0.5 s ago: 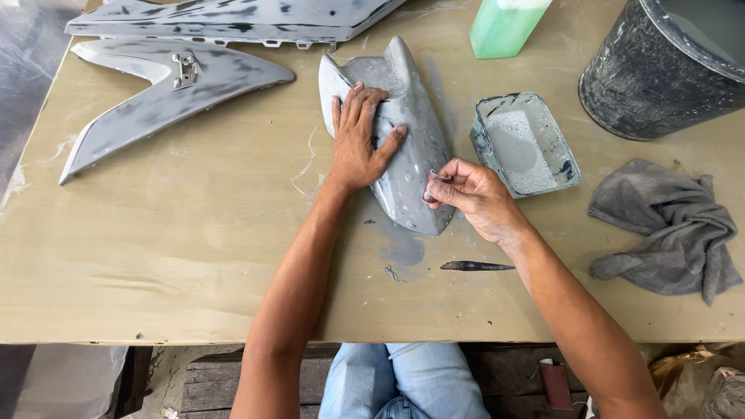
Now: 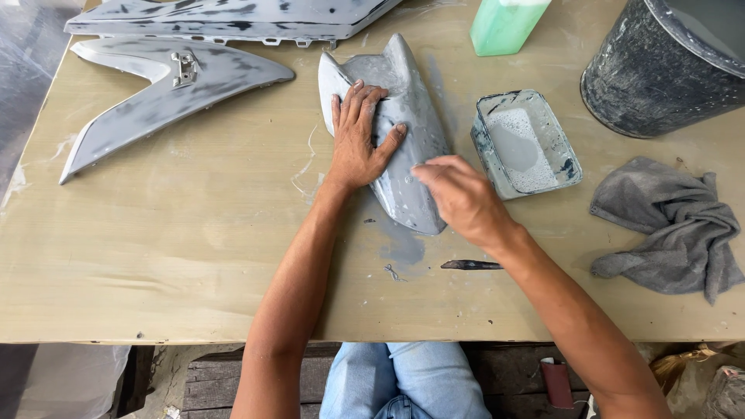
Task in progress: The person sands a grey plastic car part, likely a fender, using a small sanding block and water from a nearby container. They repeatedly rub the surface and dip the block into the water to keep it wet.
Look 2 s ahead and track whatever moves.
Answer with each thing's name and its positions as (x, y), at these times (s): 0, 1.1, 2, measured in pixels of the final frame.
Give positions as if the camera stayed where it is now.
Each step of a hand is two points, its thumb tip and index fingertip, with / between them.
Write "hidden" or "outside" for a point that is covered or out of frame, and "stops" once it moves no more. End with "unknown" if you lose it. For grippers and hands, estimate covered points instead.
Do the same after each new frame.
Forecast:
small sanding block: (419, 176) (408, 203) (413, 214)
right hand: (427, 177)/(412, 169) (418, 217)/(403, 207) (423, 229)/(410, 219)

